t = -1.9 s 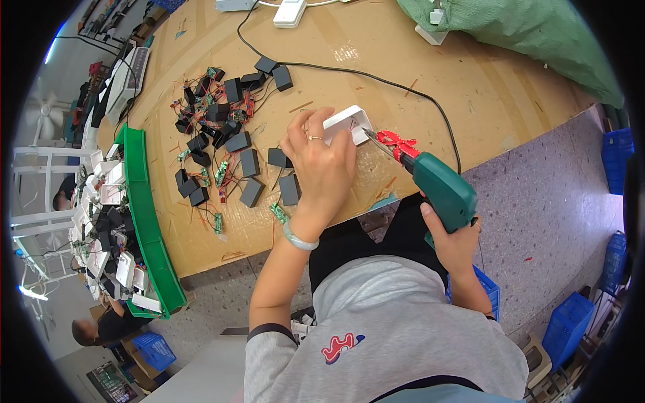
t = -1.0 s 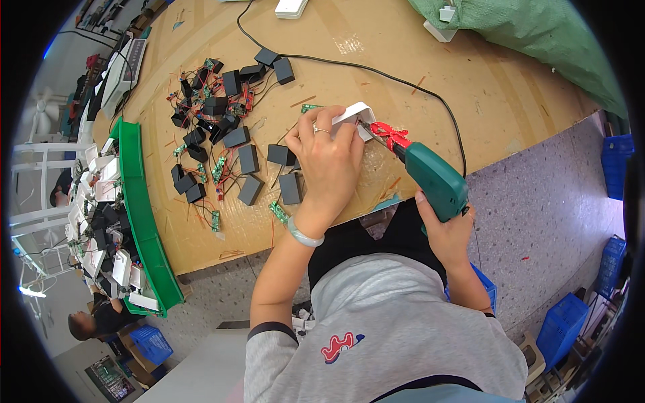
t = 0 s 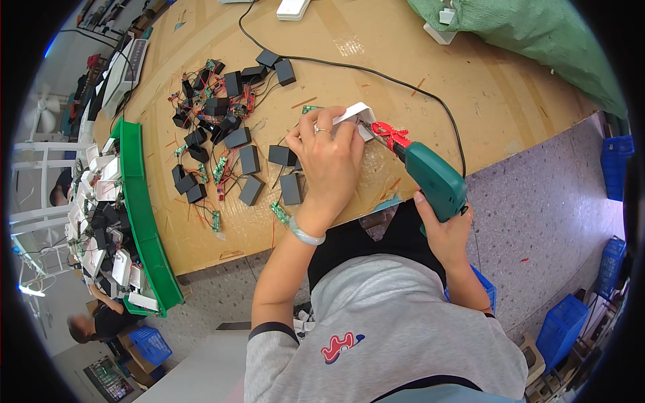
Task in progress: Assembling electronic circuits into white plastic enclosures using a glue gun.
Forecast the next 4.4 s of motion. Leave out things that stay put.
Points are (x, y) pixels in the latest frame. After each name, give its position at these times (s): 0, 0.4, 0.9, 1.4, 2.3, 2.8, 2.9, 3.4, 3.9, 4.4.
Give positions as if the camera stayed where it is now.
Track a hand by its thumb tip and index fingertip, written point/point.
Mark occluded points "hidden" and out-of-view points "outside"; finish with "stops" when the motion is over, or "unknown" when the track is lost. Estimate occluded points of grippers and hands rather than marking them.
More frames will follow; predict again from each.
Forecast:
green gun-shaped soldering tool: (433, 178) (435, 178) (459, 189) (464, 196) (475, 170) (487, 171) (485, 176) (494, 162) (520, 187) (509, 181)
white plastic enclosure: (353, 121) (353, 121) (355, 122) (354, 125) (118, 200) hidden hidden hidden hidden hidden
white plastic enclosure: (293, 8) (293, 8) (293, 8) (293, 8) (293, 8) (293, 8) (293, 8) (293, 8) (343, 14) (367, 113)
left hand: (356, 134)/(352, 129) (354, 133)/(350, 129) (355, 134)/(351, 129) (353, 134)/(348, 129) (114, 207)/(116, 199) (114, 295)/(123, 301) (112, 293)/(123, 298) (135, 178)/(114, 170) (330, 22)/(318, 21) (344, 103)/(341, 106)
right hand: (418, 192)/(422, 184) (419, 196)/(424, 183) (441, 208)/(446, 189) (445, 214)/(452, 193) (459, 191)/(461, 175) (466, 186)/(469, 167) (464, 191)/(470, 167) (471, 175)/(479, 152) (501, 194)/(505, 175) (487, 193)/(491, 170)

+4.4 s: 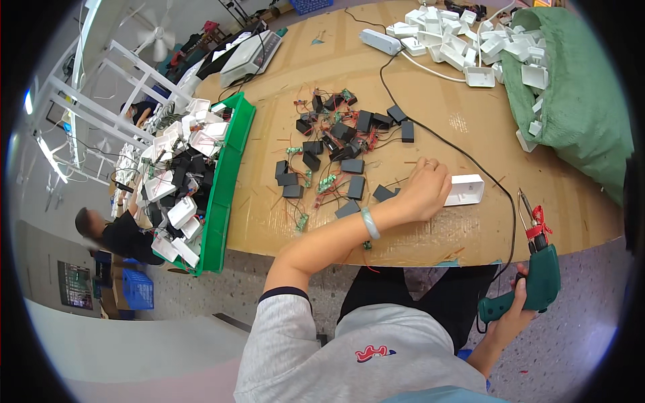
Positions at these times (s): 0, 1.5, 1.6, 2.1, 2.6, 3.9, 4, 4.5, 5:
green gun-shaped soldering tool: (542, 275) (535, 284) (535, 284) (516, 280) (508, 266) (491, 249) stops
left hand: (447, 176)/(442, 177) (339, 115)/(348, 113) (356, 124)/(367, 123) (449, 190)/(449, 186) (463, 191)/(463, 186) (462, 184)/(465, 181) stops
right hand: (524, 280)/(532, 263) (516, 291)/(530, 272) (515, 292)/(529, 273) (497, 288)/(508, 272) (490, 275)/(498, 263) (474, 258)/(483, 252) stops

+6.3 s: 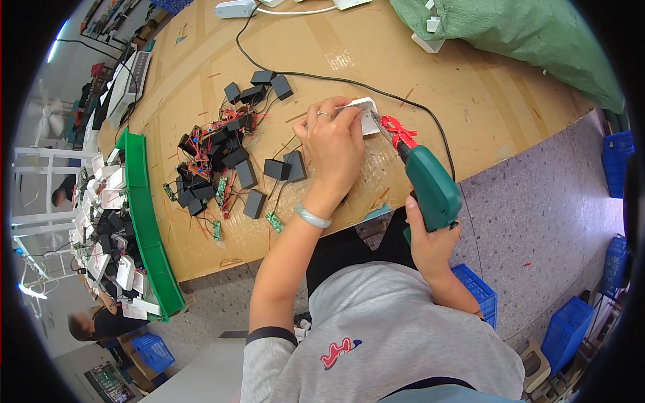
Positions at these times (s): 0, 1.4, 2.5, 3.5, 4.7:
green gun-shaped soldering tool: (430, 184) (455, 204) (469, 209) (424, 176) (427, 175)
left hand: (357, 116)/(359, 112) (343, 132)/(332, 128) (348, 131)/(346, 127) (347, 126)/(344, 122) (347, 124)/(345, 122)
right hand: (410, 200)/(416, 189) (431, 222)/(439, 201) (443, 223)/(451, 203) (406, 194)/(410, 182) (409, 193)/(412, 182)

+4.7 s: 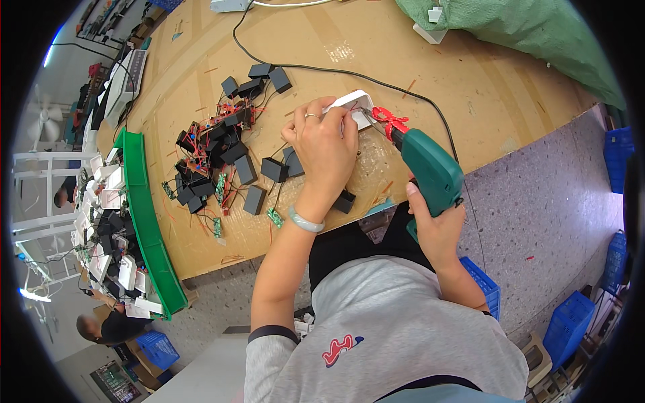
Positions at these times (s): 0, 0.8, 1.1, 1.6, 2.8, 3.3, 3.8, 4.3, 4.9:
green gun-shaped soldering tool: (430, 168) (457, 185) (465, 188) (475, 186) (486, 185) (482, 171) (472, 171) (542, 192) (528, 176)
white plastic enclosure: (351, 110) (351, 110) (346, 109) (338, 115) (337, 137) (129, 223) hidden hidden hidden
black battery holder with wired circuit board: (344, 201) (344, 201) (337, 200) (335, 204) (340, 217) (182, 215) hidden hidden hidden
left hand: (348, 117)/(345, 114) (348, 115)/(343, 113) (342, 112)/(338, 110) (338, 117)/(334, 120) (332, 138)/(325, 137) (129, 230)/(130, 231) (95, 279)/(99, 283) (366, 73)/(345, 46) (330, 135)/(339, 101)
right hand: (413, 187)/(416, 175) (433, 206)/(437, 186) (441, 207)/(446, 186) (450, 203)/(455, 181) (458, 201)/(463, 180) (460, 186)/(460, 171) (449, 186)/(448, 172) (518, 190)/(521, 180) (504, 183)/(508, 167)

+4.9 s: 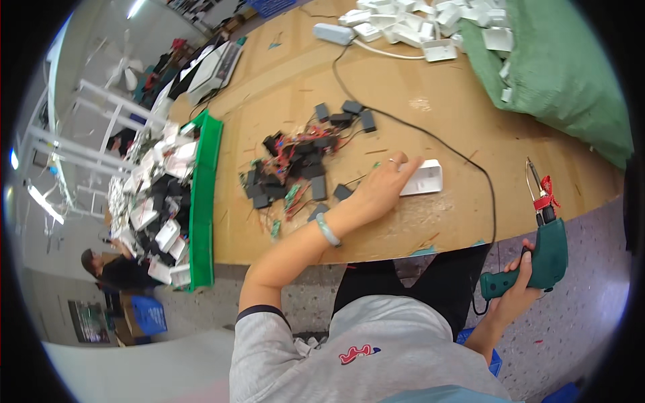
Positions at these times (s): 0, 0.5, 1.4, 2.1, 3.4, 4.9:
green gun-shaped soldering tool: (549, 252) (547, 253) (524, 248) (513, 275) (467, 244) (475, 261)
left hand: (398, 182)/(413, 155) (368, 285)/(362, 273) (322, 267)/(312, 258) (406, 198)/(404, 197) (417, 185)/(414, 184) (418, 186)/(415, 183)
right hand: (528, 255)/(535, 242) (523, 255)/(531, 241) (497, 257)/(507, 237) (487, 284)/(500, 263) (448, 256)/(459, 243) (454, 270)/(466, 260)

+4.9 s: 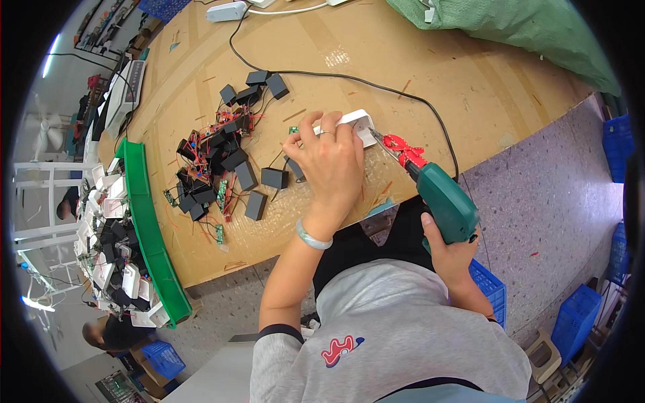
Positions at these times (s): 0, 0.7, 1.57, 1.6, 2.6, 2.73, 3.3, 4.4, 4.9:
green gun-shaped soldering tool: (444, 199) (465, 214) (436, 191) (436, 191) (430, 188) (430, 187) (432, 188) (430, 187) (451, 194)
left hand: (352, 136)/(348, 134) (354, 199)/(355, 189) (347, 146)/(342, 144) (348, 145)/(342, 143) stops
right hand: (424, 216)/(433, 201) (442, 230)/(449, 211) (419, 209)/(426, 193) (418, 208)/(425, 193) (415, 203)/(420, 194) (415, 204)/(421, 196) (417, 206)/(424, 190) (417, 205)/(424, 196) (430, 213)/(435, 195)

